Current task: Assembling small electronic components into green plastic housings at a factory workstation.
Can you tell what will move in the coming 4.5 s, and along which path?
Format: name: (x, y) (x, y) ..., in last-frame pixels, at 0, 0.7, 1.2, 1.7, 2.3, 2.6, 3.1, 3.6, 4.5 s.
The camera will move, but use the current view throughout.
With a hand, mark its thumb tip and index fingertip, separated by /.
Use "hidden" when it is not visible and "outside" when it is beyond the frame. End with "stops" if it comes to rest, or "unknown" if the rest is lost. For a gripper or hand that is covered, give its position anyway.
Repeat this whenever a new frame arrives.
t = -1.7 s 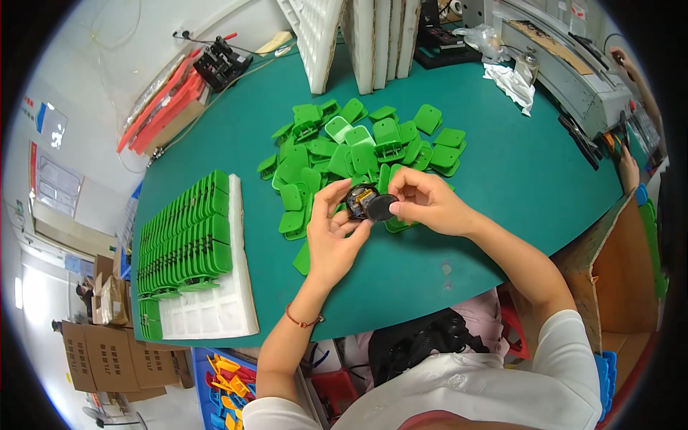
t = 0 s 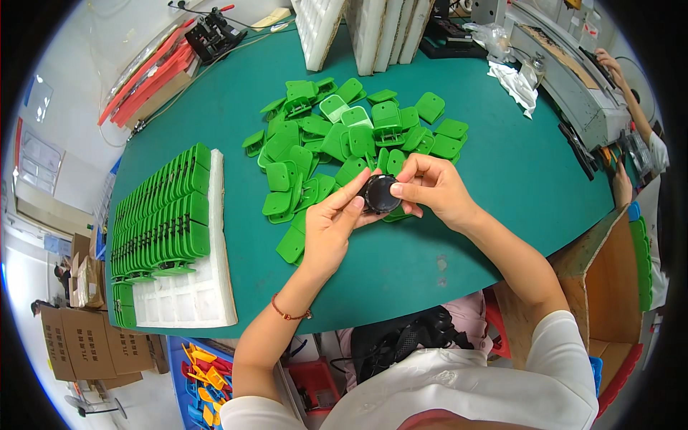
black round watch case: (378, 195) (374, 197) (379, 204) (388, 206) (377, 200) (384, 208) (389, 219) (379, 204) (382, 207)
black round watch cover: (382, 195) (375, 198) (380, 205) (387, 206) (377, 203) (385, 213) (390, 221) (379, 204) (383, 209)
right hand: (396, 190)/(405, 186) (392, 197)/(408, 189) (391, 205)/(393, 196) (394, 210)/(396, 198) (384, 213)/(384, 188) (391, 203)/(391, 194) (394, 207)/(398, 206) (389, 200)/(389, 192) unknown

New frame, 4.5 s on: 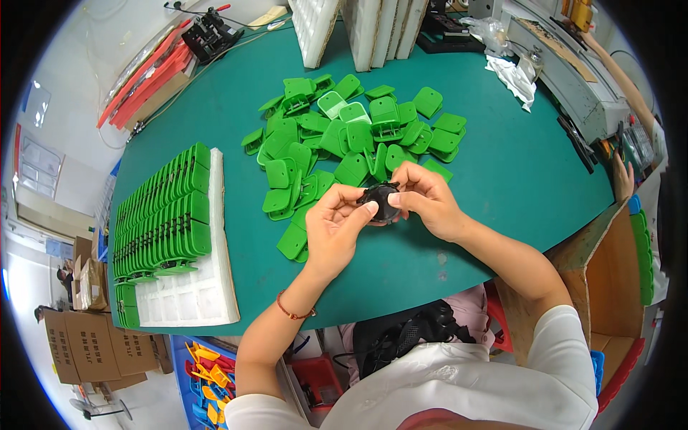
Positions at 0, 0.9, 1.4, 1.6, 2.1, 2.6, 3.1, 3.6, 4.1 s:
black round watch case: (381, 203) (354, 186) (336, 176) (343, 176) (358, 184) (327, 168) (357, 182) (369, 188) (365, 183)
black round watch cover: (382, 204) (355, 187) (337, 178) (343, 178) (358, 186) (327, 169) (356, 182) (369, 190) hidden
green plastic spring clip: hidden (396, 196) (408, 163) (400, 158) (386, 176) (331, 202) (344, 205) (356, 209) (367, 215)
green plastic spring clip: (396, 158) (396, 158) hidden hidden hidden (395, 158) (402, 155) (408, 154) (393, 178)
left hand: (371, 206)/(368, 196) (343, 188)/(335, 182) (337, 182)/(333, 170) (344, 185)/(334, 171) (365, 197)/(354, 177) (317, 175)/(322, 159) (362, 196)/(343, 169) (375, 206)/(359, 175) (384, 208)/(366, 179)

